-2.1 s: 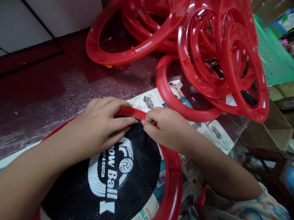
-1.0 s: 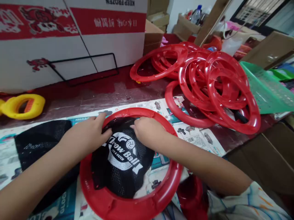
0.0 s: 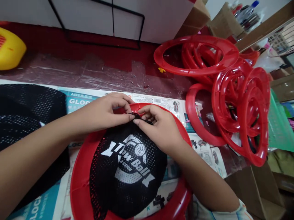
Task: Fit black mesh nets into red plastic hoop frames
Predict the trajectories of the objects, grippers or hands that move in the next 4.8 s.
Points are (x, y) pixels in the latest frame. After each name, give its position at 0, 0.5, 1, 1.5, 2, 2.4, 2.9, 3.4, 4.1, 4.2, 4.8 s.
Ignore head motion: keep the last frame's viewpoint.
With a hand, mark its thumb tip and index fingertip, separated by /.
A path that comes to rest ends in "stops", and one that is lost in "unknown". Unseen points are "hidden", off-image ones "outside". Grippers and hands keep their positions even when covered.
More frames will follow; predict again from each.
red plastic hoop frame: (131, 170) (129, 168) (129, 169) (130, 168) (130, 169) (130, 170) (131, 171) (134, 179) (132, 177) stops
black mesh net with Throw Ball logo: (129, 162) (129, 159) (129, 159) (129, 159) (130, 160) (129, 159) (129, 160) (129, 169) (130, 165) stops
left hand: (134, 112)/(130, 117) (133, 110)/(126, 117) (133, 109)/(124, 115) (134, 110)/(127, 114) (133, 111)/(137, 109) (133, 114)/(143, 112) (133, 114)/(142, 111) (130, 115)/(135, 104) (149, 117)/(145, 119) (149, 117)/(144, 119) (150, 114)/(144, 118)
right hand: (138, 118)/(138, 116) (140, 110)/(138, 114) (140, 108)/(143, 115) (153, 111)/(150, 116) (153, 109)/(152, 114) (157, 110)/(154, 113) (157, 112)/(154, 113) (148, 120)/(149, 126) (156, 118)/(154, 125) stops

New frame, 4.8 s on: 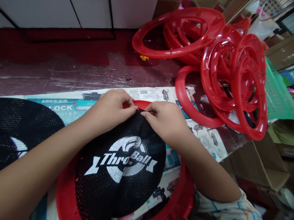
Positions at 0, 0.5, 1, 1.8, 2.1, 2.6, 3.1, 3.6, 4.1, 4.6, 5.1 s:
red plastic hoop frame: (124, 171) (123, 170) (122, 170) (115, 175) (117, 173) (116, 172) (107, 176) (106, 180) (106, 177) (107, 176) (106, 178)
black mesh net with Throw Ball logo: (122, 161) (122, 161) (122, 161) (113, 166) (116, 165) (116, 164) (106, 170) (106, 173) (106, 171) stops
left hand: (136, 106)/(131, 111) (136, 106)/(132, 110) (137, 106)/(132, 111) (123, 100)/(120, 103) (139, 107)/(137, 111) (138, 106)/(134, 111) (120, 105)/(110, 110) (134, 103)/(132, 107) (133, 109)/(130, 112) (134, 103)/(130, 108) (133, 105)/(131, 108)
right hand: (145, 110)/(146, 115) (155, 109)/(153, 113) (155, 108)/(153, 112) (146, 110)/(140, 105) (150, 108)/(143, 99) (150, 108)/(143, 98) (138, 125)/(140, 127) (138, 122)/(131, 116) (143, 114)/(134, 113) (145, 112)/(140, 114) (147, 111)/(143, 105)

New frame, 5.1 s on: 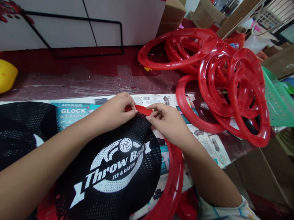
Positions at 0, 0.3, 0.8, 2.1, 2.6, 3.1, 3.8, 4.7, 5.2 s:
red plastic hoop frame: (109, 176) (109, 175) (108, 175) (139, 159) (130, 189) (125, 183) (126, 188) (120, 188) (118, 188)
black mesh net with Throw Ball logo: (111, 168) (111, 167) (111, 166) (132, 156) (122, 180) (119, 179) (125, 183) (124, 179) (123, 179)
left hand: (136, 110)/(134, 113) (135, 111)/(133, 114) (136, 110)/(133, 114) (138, 112)/(135, 104) (132, 119)/(130, 117) (126, 121)/(123, 108) (129, 117)/(127, 121) stops
right hand: (148, 116)/(145, 110) (149, 115)/(147, 110) (150, 116)/(148, 111) (147, 112)/(146, 108) (145, 120)/(139, 115) (135, 137)/(129, 141) (133, 125)/(126, 123) (141, 115)/(137, 109) (141, 118)/(135, 110)

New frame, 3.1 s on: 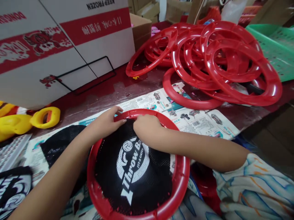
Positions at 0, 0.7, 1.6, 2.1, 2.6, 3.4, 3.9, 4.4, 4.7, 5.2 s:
red plastic hoop frame: (138, 166) (137, 167) (134, 169) (132, 169) (130, 170) (128, 168) (130, 169) (124, 170) stops
left hand: (126, 119)/(124, 112) (126, 115)/(128, 119) (128, 114)/(129, 119) (129, 116)/(129, 120) (129, 116)/(133, 116) (134, 115)/(132, 119) (134, 115)/(133, 118) (132, 116)/(136, 119) (132, 117)/(134, 120) (132, 113)/(130, 117)
right hand: (137, 130)/(133, 134) (130, 120)/(126, 121) (137, 113)/(132, 109) (136, 114)/(131, 110) (140, 119)/(133, 112) (143, 113)/(136, 106) (146, 112)/(141, 110) (142, 125)/(141, 129) (141, 120)/(140, 121) (141, 114)/(138, 118)

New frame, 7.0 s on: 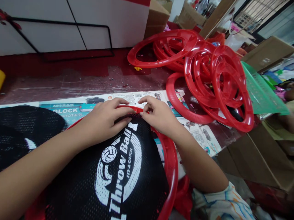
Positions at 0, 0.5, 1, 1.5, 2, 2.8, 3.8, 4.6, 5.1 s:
red plastic hoop frame: (106, 175) (106, 174) (108, 175) (109, 173) (112, 173) (110, 173) stops
left hand: (129, 117)/(135, 113) (130, 119)/(137, 115) (114, 116)/(109, 115) (133, 116)/(131, 117) (131, 112)/(127, 114) (130, 111)/(126, 113) (127, 110)/(126, 113) (133, 111)/(129, 115) (131, 109)/(125, 114)
right hand: (145, 113)/(137, 104) (146, 114)/(140, 110) (135, 131)/(139, 135) (142, 129)/(136, 133) (143, 112)/(142, 116) (138, 111)/(140, 119) (138, 110)/(139, 116) (137, 110)/(138, 116) (137, 109)/(136, 114)

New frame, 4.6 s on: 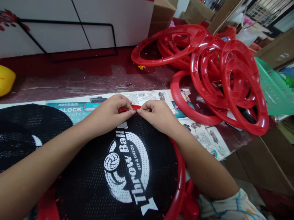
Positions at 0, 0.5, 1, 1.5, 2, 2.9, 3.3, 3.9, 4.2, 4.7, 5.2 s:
left hand: (136, 111)/(132, 115) (133, 109)/(128, 114) (129, 103)/(128, 107) (132, 112)/(131, 112) (132, 111)/(132, 111) (128, 115)/(135, 108) (118, 118)/(128, 113) (133, 123)/(137, 116) (132, 121)/(139, 115) (132, 122)/(137, 117) (132, 121)/(137, 116)
right hand: (139, 110)/(141, 116) (139, 108)/(139, 113) (144, 119)/(144, 118) (153, 117)/(149, 108) (149, 114)/(148, 105) (148, 121)/(155, 120) (142, 121)/(142, 120) (144, 112)/(144, 117) (144, 112)/(144, 117) (147, 123)/(154, 124) (153, 116)/(155, 121)

